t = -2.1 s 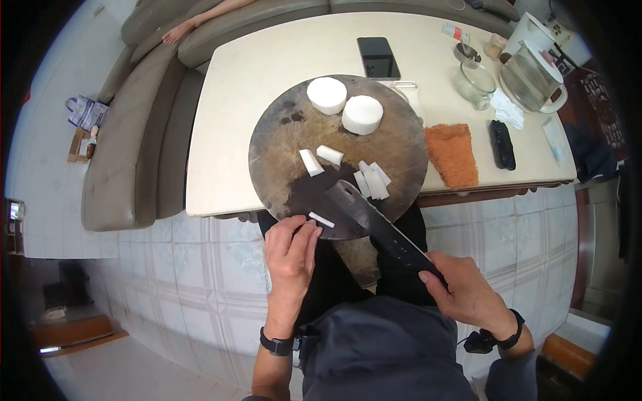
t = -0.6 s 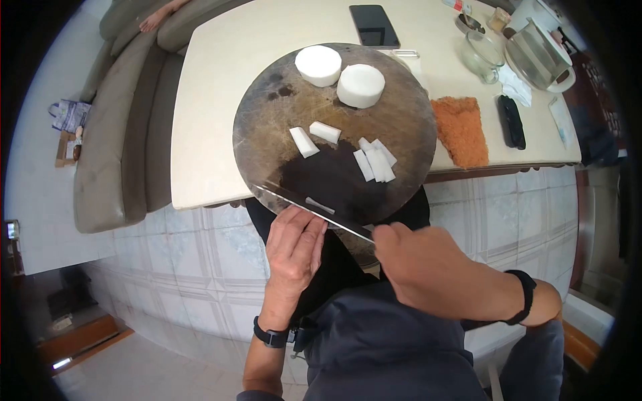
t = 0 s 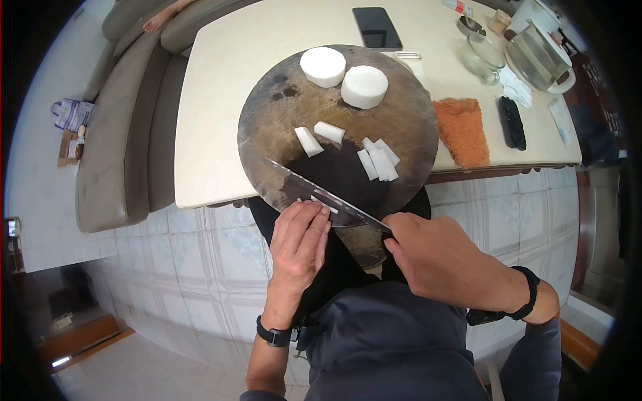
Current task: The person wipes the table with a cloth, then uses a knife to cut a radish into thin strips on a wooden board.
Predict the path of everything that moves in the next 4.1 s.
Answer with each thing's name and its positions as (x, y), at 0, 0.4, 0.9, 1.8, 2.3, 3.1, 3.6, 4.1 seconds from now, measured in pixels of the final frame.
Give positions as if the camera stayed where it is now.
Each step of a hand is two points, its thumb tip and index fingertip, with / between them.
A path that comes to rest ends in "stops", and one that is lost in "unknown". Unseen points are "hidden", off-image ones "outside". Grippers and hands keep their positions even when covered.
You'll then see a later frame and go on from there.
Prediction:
steel cleaver with black handle: (333, 202) (342, 204) (343, 208) (336, 199) (315, 191) (336, 189) (328, 192) (320, 207)
thin white radish slice: (322, 206) (324, 203) (323, 204) (323, 205) (322, 205) (305, 207) (314, 208) (313, 210)
left hand: (325, 224)/(325, 211) (326, 224)/(326, 210) (325, 222)/(326, 209) (323, 218)/(327, 209) (323, 222)/(325, 212) (304, 225)/(300, 209) (314, 221)/(310, 211) (315, 223)/(315, 215)
right hand: (392, 249)/(401, 243) (398, 254)/(410, 248) (403, 252)/(412, 242) (400, 238)/(407, 227) (365, 223)/(379, 215) (382, 232)/(399, 229) (380, 238)/(396, 233) (378, 260)/(391, 252)

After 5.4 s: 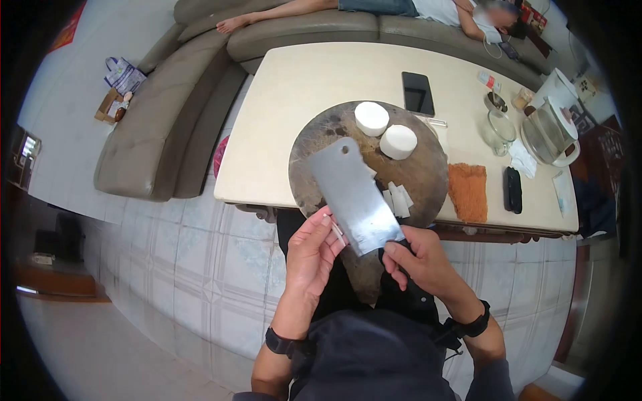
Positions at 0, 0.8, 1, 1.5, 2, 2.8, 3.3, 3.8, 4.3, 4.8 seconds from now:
steel cleaver with black handle: (358, 204) (402, 213) (402, 217) (401, 223) (402, 224) (404, 227) (410, 228) (417, 228) (439, 221) (433, 220)
thin white radish slice: (338, 233) (336, 217) (338, 216) (348, 214) (356, 217) (361, 231) (369, 265) hidden hidden hidden
thin white radish slice: (388, 202) (388, 202) (388, 202) (388, 202) (388, 202) (388, 202) (388, 202) (388, 202) (388, 202) (379, 219)
left hand: (325, 218)/(333, 205) (337, 213)/(330, 193) (335, 209)/(330, 193) (344, 216)/(351, 196) (355, 235)/(359, 188) (345, 250)/(358, 238) (354, 272)/(362, 265) (354, 266)/(362, 257) (390, 225)/(390, 190) (382, 226)/(382, 204)
right hand: (387, 246)/(389, 259) (423, 258)/(420, 269) (422, 265)/(420, 275) (422, 275)/(424, 282) (422, 276)/(423, 285) (422, 277)/(425, 286) (426, 279)/(427, 287) (434, 280)/(435, 289) (450, 274)/(449, 280) (445, 275)/(444, 280)

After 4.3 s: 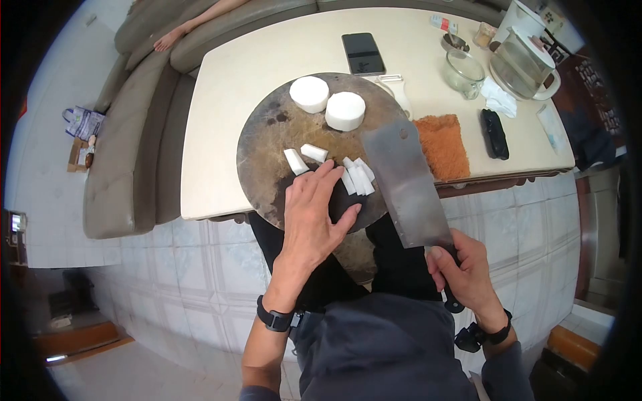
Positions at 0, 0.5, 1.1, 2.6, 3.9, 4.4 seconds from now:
steel cleaver with black handle: (407, 190) (399, 191) (335, 234) (295, 215) (304, 226) (323, 193)
thin white radish slice: (348, 181) (340, 202) (315, 221) (313, 220) (317, 227) (314, 221)
left hand: (353, 207)/(341, 169) (344, 210)/(336, 187) (322, 236)/(317, 228) (318, 241)/(314, 233) (319, 239)/(314, 232) (315, 239)/(300, 223)
right hand: (432, 250)/(432, 256) (426, 253)/(427, 258) (388, 278)/(389, 259) (361, 264)/(358, 250) (360, 264)/(368, 256) (363, 239)/(374, 234)

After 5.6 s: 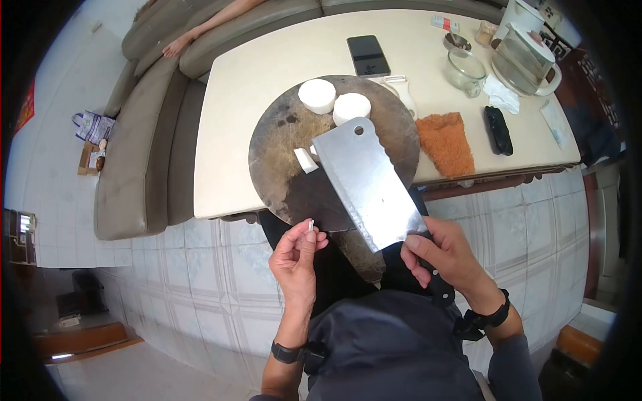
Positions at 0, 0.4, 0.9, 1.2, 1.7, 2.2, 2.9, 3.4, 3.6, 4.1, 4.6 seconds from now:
steel cleaver with black handle: (370, 190) (370, 199) (350, 223) (376, 197) (427, 174) (434, 176) (354, 196) (339, 227) (337, 227) (324, 219) (309, 213)
thin white radish slice: (311, 227) (321, 249) (335, 252) (343, 255) hidden hidden hidden hidden hidden hidden hidden
thin white radish slice: hidden hidden hidden hidden (360, 178) (363, 182) (330, 215) stops
left hand: (312, 234)/(310, 220) (321, 255)/(318, 240) (323, 243)/(336, 230) (336, 254)/(345, 243) (360, 258)/(366, 247) (367, 193)/(362, 167) (339, 227)/(328, 211) (334, 237)/(331, 229) stops
right hand: (408, 240)/(409, 254) (410, 245)/(409, 257) (392, 266)/(397, 278) (411, 247)/(412, 259) (446, 237)/(446, 249) (451, 235)/(451, 247) (403, 251)/(406, 241) (405, 270)/(404, 254) (404, 271)/(398, 251) (394, 267)/(391, 251) (373, 258)/(369, 243)

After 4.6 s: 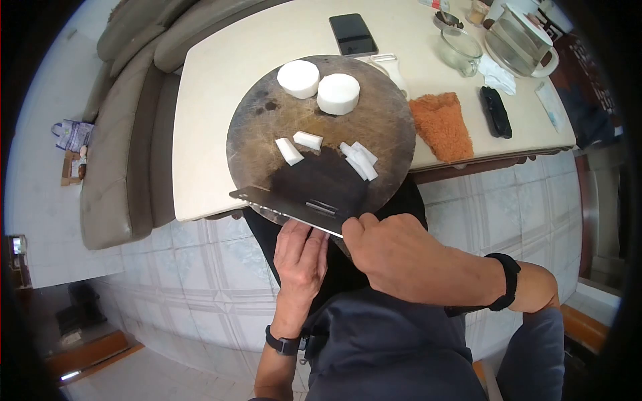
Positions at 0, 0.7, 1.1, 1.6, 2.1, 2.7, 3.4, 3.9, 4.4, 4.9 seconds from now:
steel cleaver with black handle: (296, 212) (292, 213) (307, 218) (298, 198) (299, 211) (360, 145) (410, 144) (397, 151) (395, 147) (329, 213)
thin white radish slice: (320, 209) (319, 210) (324, 216) (319, 214) (326, 217) (333, 196) stops
thin white radish slice: hidden hidden hidden hidden hidden hidden (351, 149) (346, 138) (331, 152) (260, 216)
left hand: (324, 234)/(321, 224) (323, 235)/(320, 224) (321, 232)/(321, 223) (324, 230)/(321, 221) (327, 231)/(321, 223) (323, 209)/(317, 190) (358, 178)/(359, 153) (352, 167)/(354, 149) (318, 159)/(323, 145) (244, 219)/(240, 209)
right hand: (371, 257)/(367, 241) (370, 257)/(366, 242) (377, 256)/(387, 250) (370, 238)/(366, 228) (384, 254)/(378, 241) (403, 203)/(409, 208) (441, 208)/(444, 217) (432, 214)/(437, 222) (433, 212)/(432, 218) (389, 258)/(401, 248)

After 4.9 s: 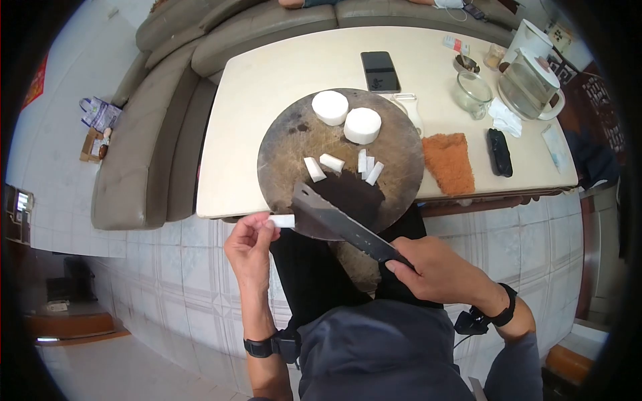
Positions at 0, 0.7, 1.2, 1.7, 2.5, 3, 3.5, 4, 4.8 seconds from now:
steel cleaver with black handle: (344, 225) (339, 218) (330, 232) (321, 227) (319, 231) (310, 225) (301, 213) (306, 228) (301, 218)
thin white radish slice: (282, 221) (327, 224) hidden hidden hidden hidden (323, 228) hidden hidden
left hand: (268, 221)/(266, 212) (328, 239)/(330, 228) (327, 245)/(328, 235) stops
right hand: (390, 267)/(401, 261) (388, 262)/(397, 253) (396, 272)/(390, 259) (390, 267)/(385, 256) (388, 271)/(383, 259) (381, 266)/(376, 254) (363, 253)/(361, 243) (374, 264)/(368, 253) (360, 256)/(360, 246)

